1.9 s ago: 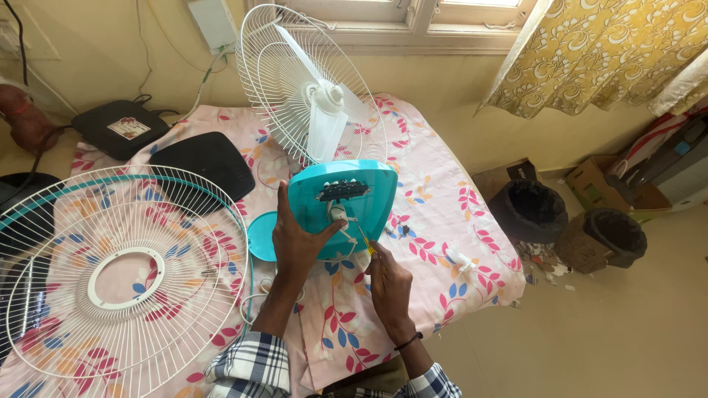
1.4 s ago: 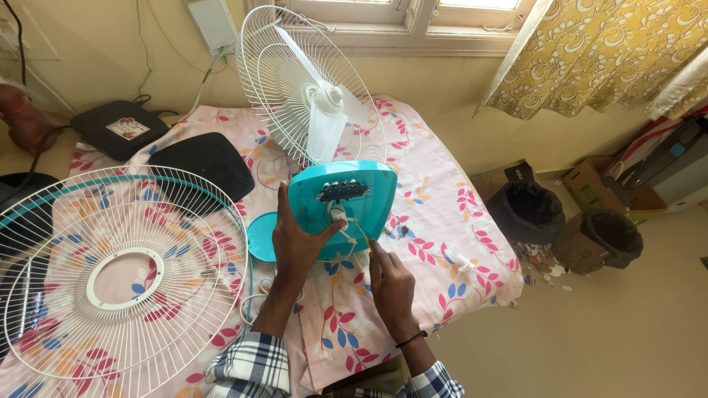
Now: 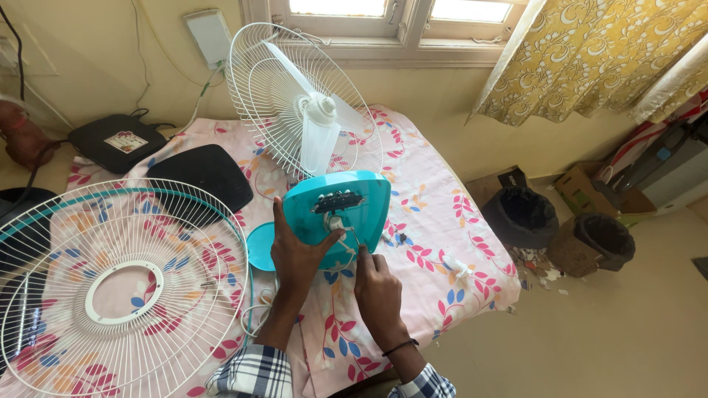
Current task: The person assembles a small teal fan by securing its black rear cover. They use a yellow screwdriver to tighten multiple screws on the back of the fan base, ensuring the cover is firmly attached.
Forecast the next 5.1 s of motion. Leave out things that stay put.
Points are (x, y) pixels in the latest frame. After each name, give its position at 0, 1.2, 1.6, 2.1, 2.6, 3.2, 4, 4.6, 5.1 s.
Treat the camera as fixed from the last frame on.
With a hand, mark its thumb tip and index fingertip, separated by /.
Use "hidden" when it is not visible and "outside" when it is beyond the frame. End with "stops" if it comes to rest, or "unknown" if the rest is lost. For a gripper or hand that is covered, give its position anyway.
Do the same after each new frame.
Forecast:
yellow screwdriver: (361, 245) (362, 245) (361, 248) (366, 267) (359, 243) (361, 251) (361, 241) (361, 247) (362, 251)
left hand: (343, 234)/(273, 199) (322, 220)/(305, 211) (325, 228)/(306, 206) (325, 229)/(307, 211) stops
right hand: (361, 263)/(362, 247) (363, 261)/(366, 249) (364, 252)/(359, 249) (368, 255)/(365, 258) (358, 258)/(363, 247) (375, 247)/(364, 246) (363, 256)/(366, 247) (375, 248)/(366, 247) (361, 257)/(364, 255)

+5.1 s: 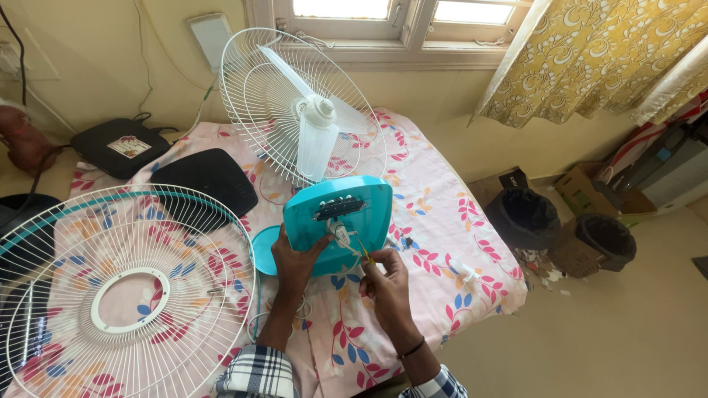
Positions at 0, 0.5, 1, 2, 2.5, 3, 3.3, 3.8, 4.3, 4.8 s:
right hand: (367, 263)/(369, 260) (365, 259)/(367, 253) (376, 254)/(367, 259) (371, 252)/(367, 252) (379, 252)/(371, 258) (366, 267)/(370, 250) (364, 264)/(367, 248) (374, 250)/(365, 252) (363, 261)/(368, 259) (363, 255)/(368, 253)

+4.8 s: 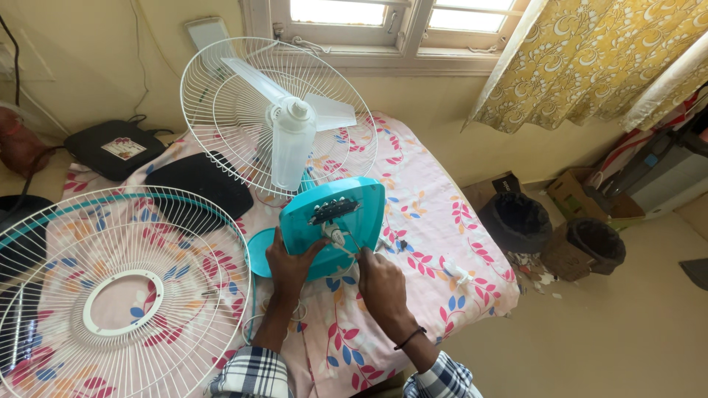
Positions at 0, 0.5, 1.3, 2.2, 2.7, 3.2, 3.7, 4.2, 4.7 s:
yellow screwdriver: (358, 248) (360, 253) (357, 245) (365, 264) (358, 246) (357, 248) (364, 260) (360, 246) (359, 243)

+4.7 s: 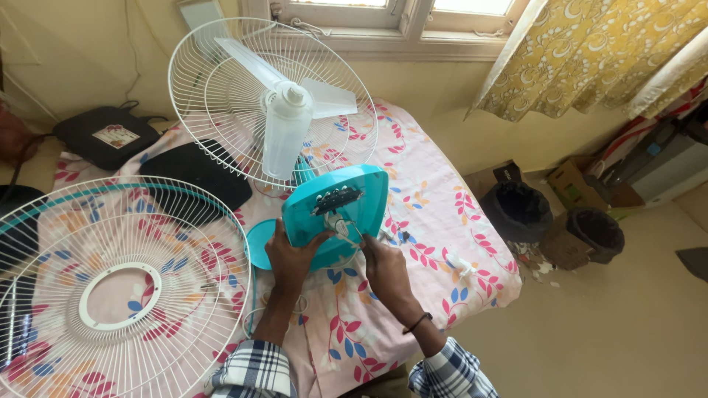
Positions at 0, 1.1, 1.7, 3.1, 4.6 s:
yellow screwdriver: (360, 234) (365, 248) (357, 236) (358, 236) (365, 248)
right hand: (363, 245)/(362, 234) (365, 255)/(368, 240) (365, 254)/(365, 235) (364, 252)/(367, 239) (370, 237)/(361, 251)

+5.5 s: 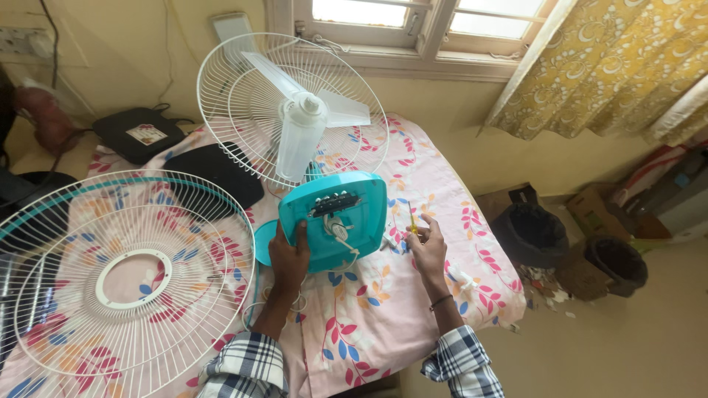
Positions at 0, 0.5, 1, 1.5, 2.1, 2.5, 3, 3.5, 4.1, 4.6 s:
black plastic base cover: (212, 184) (212, 184) (212, 184) (212, 184) (212, 184) (212, 184) (213, 178) (216, 174) (232, 160) (208, 190)
left hand: (304, 221)/(298, 215) (307, 215)/(289, 212) (304, 227)/(297, 230) (301, 260)/(286, 239) (278, 225)/(269, 214) (270, 201)/(251, 180) (262, 198)/(256, 172) (263, 197)/(259, 190) (253, 194)/(254, 179) (177, 198)/(143, 169)
right hand: (411, 233)/(421, 215) (411, 231)/(417, 219) (410, 233)/(412, 225) (406, 241)/(406, 237) (298, 262)/(291, 243) (274, 276)/(274, 240) (278, 276)/(276, 234) (277, 275)/(273, 235) (282, 277)/(272, 250) (296, 272)/(286, 261)

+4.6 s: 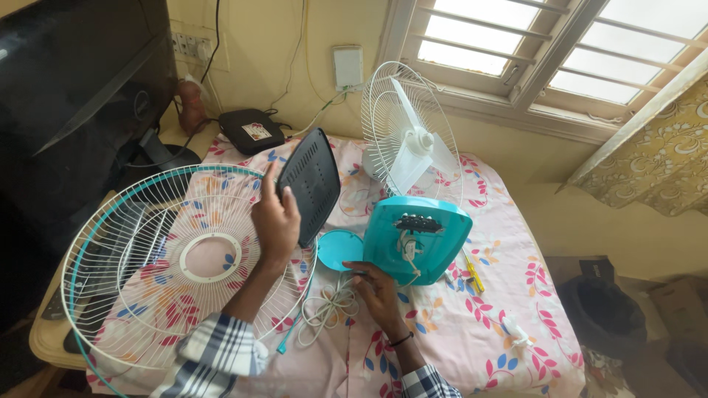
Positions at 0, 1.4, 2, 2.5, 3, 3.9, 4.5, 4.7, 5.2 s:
teal table fan with white blades: (416, 220) (416, 220) (403, 213) (406, 201) (412, 206) (404, 204) (409, 189) stops
black plastic base cover: (310, 186) (440, 264) (448, 254) (461, 253) (452, 252) (440, 251) (423, 244) (422, 242) (420, 239)
left hand: (286, 187)/(271, 158) (369, 287)/(362, 263) (380, 254)/(371, 247) (363, 223)/(360, 235) (379, 254)/(368, 237) (390, 285)/(370, 233) (390, 279)/(354, 229) (382, 270)/(358, 230) (376, 269)/(363, 234)
right hand: (356, 278)/(349, 266) (478, 278)/(470, 269) (482, 272)/(476, 268) (490, 277)/(488, 267) (478, 275)/(468, 261) (471, 275)/(466, 262) (458, 272)/(451, 266) (458, 267)/(452, 259) (445, 257)/(464, 256)

